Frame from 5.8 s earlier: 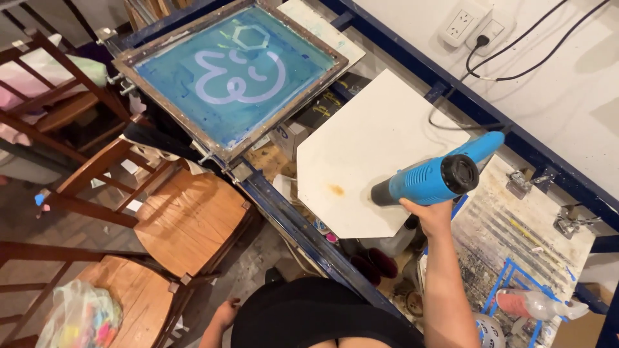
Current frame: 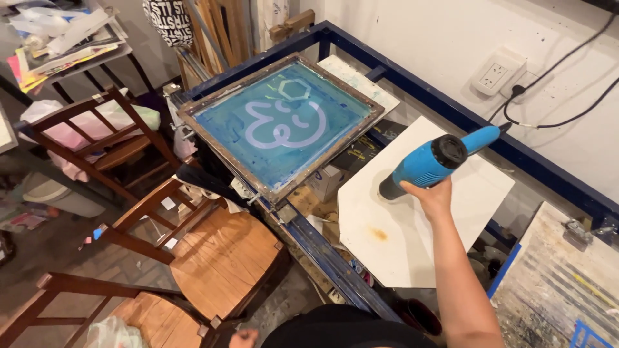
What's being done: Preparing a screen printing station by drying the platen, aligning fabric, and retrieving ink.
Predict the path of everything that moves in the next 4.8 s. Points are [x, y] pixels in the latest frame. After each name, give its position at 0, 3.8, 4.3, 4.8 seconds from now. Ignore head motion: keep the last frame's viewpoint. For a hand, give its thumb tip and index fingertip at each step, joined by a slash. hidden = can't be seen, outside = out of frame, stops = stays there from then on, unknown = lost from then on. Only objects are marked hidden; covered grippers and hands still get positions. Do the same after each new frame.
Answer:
blue heat gun: [432, 161] [457, 139] [473, 120] [477, 113]
right hand: [403, 180]/[428, 156] [418, 157]/[463, 139] [433, 133]/[484, 124] [439, 122]/[492, 122]

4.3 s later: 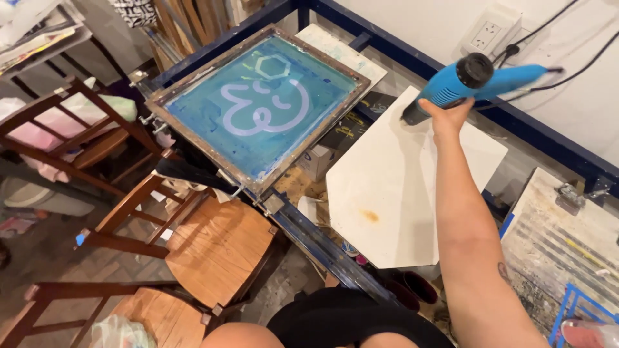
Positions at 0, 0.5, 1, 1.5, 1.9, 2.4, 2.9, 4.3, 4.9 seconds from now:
blue heat gun: [458, 84] [462, 76] [486, 84] [502, 97] [490, 98] [507, 110] [535, 131] [546, 142] [558, 153]
right hand: [417, 101]/[470, 88] [423, 90]/[478, 85] [446, 96]/[491, 86] [461, 114]/[497, 96] [450, 118]/[495, 97] [466, 137]/[513, 107] [487, 154]/[541, 126] [499, 156]/[556, 137] [507, 172]/[567, 150]

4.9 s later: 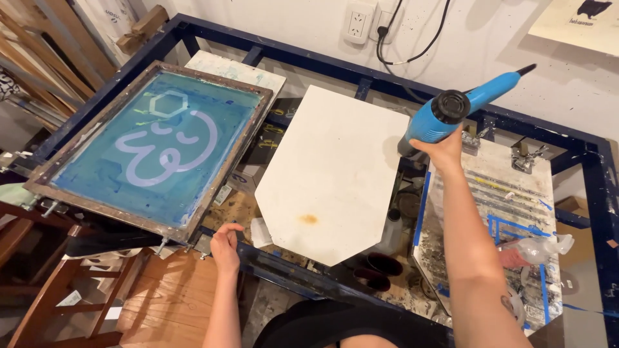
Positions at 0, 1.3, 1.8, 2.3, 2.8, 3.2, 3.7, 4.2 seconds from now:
blue heat gun: [443, 116] [410, 98] [371, 78] [335, 60] [305, 87] [336, 103] [397, 114] [441, 136]
left hand: [212, 229]/[243, 228] [254, 223]/[258, 226] [255, 223]/[260, 226] [248, 220]/[255, 226] [251, 218]/[254, 229] [277, 233]/[267, 221] [300, 263]/[281, 242] [308, 279]/[301, 264]
right hand: [412, 145]/[450, 112] [379, 123]/[421, 95] [347, 108]/[378, 77] [312, 86]/[338, 61] [289, 123]/[310, 83] [319, 137]/[340, 95] [375, 148]/[399, 110] [409, 165]/[443, 127]

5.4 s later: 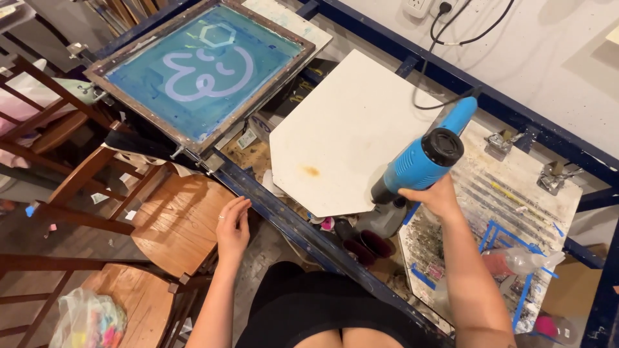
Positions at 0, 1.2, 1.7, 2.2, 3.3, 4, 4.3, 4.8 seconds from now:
blue heat gun: [428, 158] [327, 138] [274, 95] [269, 74] [384, 158] [291, 116] [368, 138] [317, 84]
left hand: [243, 214]/[247, 201] [198, 194]/[185, 177] [168, 187]/[169, 179] [169, 181]/[172, 174] [239, 188]/[240, 171] [244, 192]/[240, 186] stops
right hand: [395, 191]/[418, 153] [310, 174]/[331, 141] [273, 133]/[292, 105] [268, 111]/[290, 83] [353, 186]/[396, 158] [275, 155]/[298, 126] [342, 171]/[374, 144] [300, 118]/[332, 85]

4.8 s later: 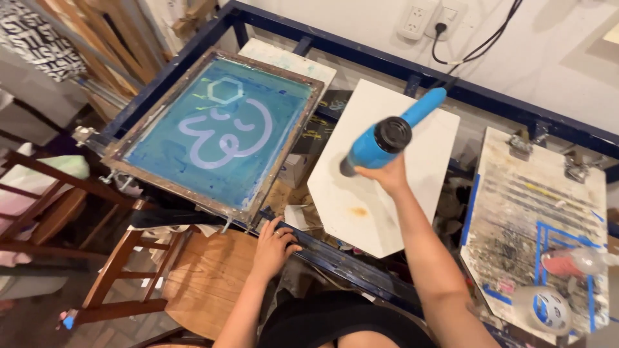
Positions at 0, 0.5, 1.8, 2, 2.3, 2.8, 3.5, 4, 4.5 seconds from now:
blue heat gun: [384, 141] [473, 129] outside outside outside outside hidden hidden hidden
right hand: [355, 169]/[380, 132] [440, 152]/[490, 121] outside outside outside [261, 65]/[263, 39] [326, 226]/[328, 239] [269, 262]/[255, 243] outside

